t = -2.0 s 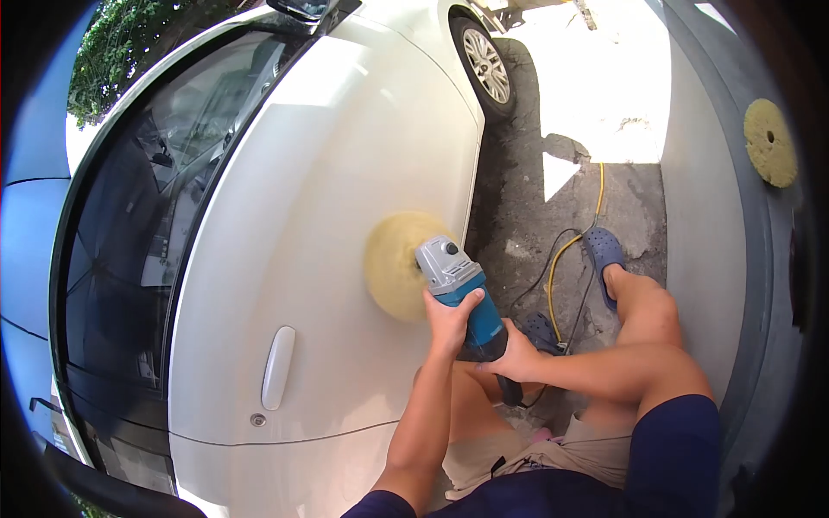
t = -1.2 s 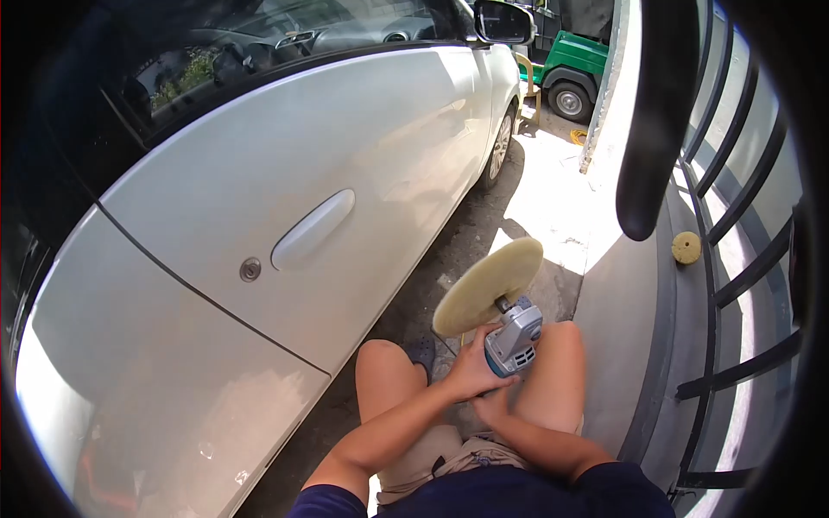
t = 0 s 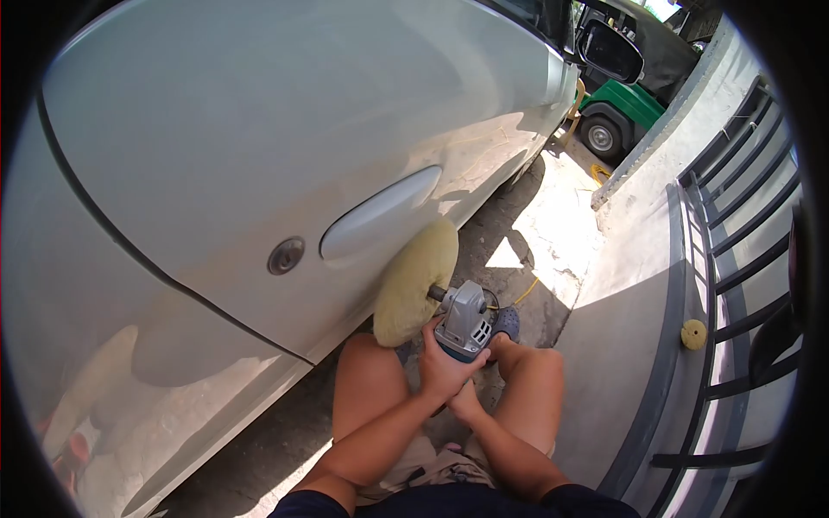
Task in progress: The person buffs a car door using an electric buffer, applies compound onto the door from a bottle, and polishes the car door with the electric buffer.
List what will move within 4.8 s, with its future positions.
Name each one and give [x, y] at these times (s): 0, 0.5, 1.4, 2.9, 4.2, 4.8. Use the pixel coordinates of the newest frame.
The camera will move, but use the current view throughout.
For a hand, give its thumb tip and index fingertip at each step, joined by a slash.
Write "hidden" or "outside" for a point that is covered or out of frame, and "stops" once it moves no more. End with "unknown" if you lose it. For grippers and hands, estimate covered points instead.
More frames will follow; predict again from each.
electric buffer with yellow wool pad: [459, 315] [473, 282] [485, 278] [465, 297] [514, 248] [480, 292]
left hand: [487, 353]/[440, 319] [497, 318]/[454, 286] [510, 320]/[461, 278] [489, 332]/[439, 294] [546, 298]/[489, 256] [548, 364]/[464, 309]
right hand: [429, 390]/[441, 360] [435, 364]/[446, 335] [451, 353]/[467, 320] [444, 365]/[453, 329] [496, 361]/[508, 325] [513, 396]/[521, 346]

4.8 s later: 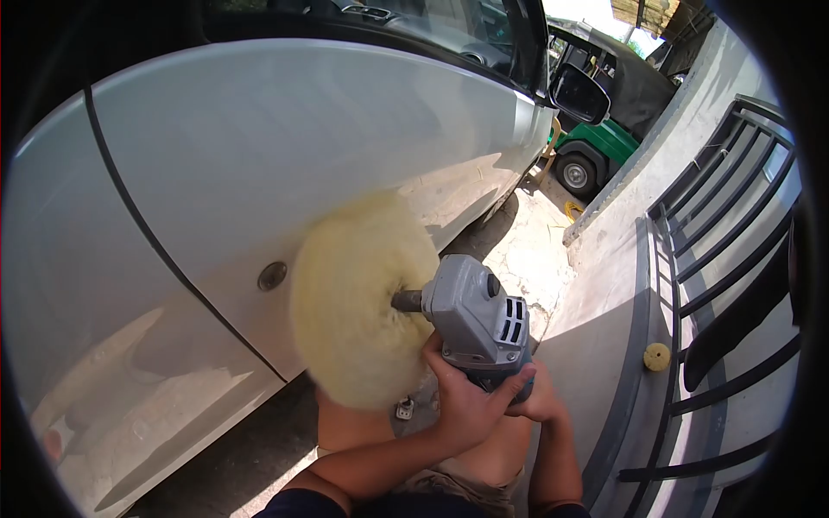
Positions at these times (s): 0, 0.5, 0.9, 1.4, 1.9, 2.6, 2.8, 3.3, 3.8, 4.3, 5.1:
electric buffer with yellow wool pad: [464, 313] [503, 265] [465, 318] [494, 284] [501, 277] [493, 294] [510, 269] [494, 280] [402, 363] [394, 368] [423, 379]
left hand: [528, 368]/[453, 325] [541, 305]/[486, 276] [526, 387]/[442, 340] [545, 344]/[474, 305] [545, 320]/[480, 291] [563, 359]/[479, 314] [567, 314]/[500, 285] [554, 328]/[483, 297] [488, 430]/[395, 387] [476, 429]/[402, 380] [458, 440]/[391, 391]
right hand: [494, 408]/[498, 364] [498, 386]/[500, 365] [496, 428]/[499, 381] [514, 407]/[517, 374] [515, 402]/[518, 371] [560, 419]/[566, 365] [557, 393]/[558, 353] [537, 397]/[537, 357] [480, 437]/[486, 381] [477, 427]/[485, 375] [430, 436]/[441, 402]

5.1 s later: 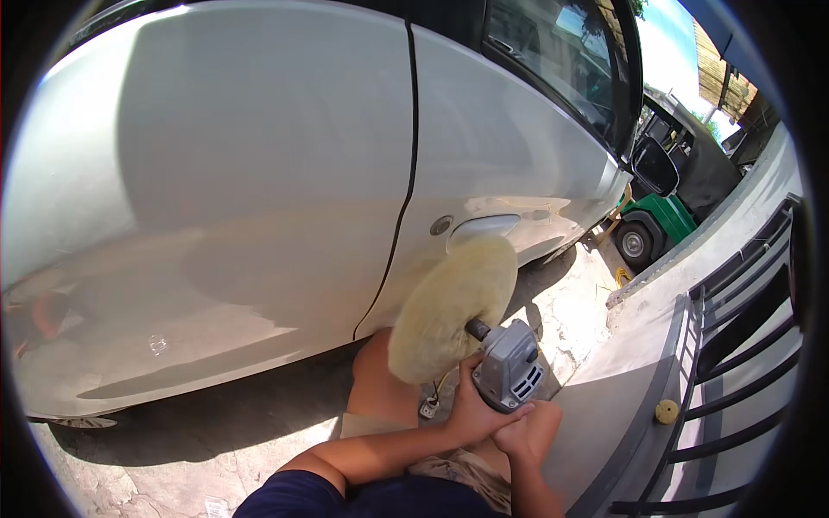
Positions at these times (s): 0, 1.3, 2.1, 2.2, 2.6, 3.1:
electric buffer with yellow wool pad: [501, 359] [503, 384] [496, 366] [492, 362] [497, 331] [545, 298]
left hand: [529, 406]/[486, 355] [486, 423]/[483, 376] [494, 407]/[477, 363] [494, 401]/[474, 359] [505, 366]/[482, 328] [557, 334]/[532, 294]
right hand: [482, 418]/[498, 391] [421, 433]/[435, 413] [429, 427]/[445, 408] [430, 426]/[446, 404] [442, 400]/[452, 385] [497, 368]/[517, 347]

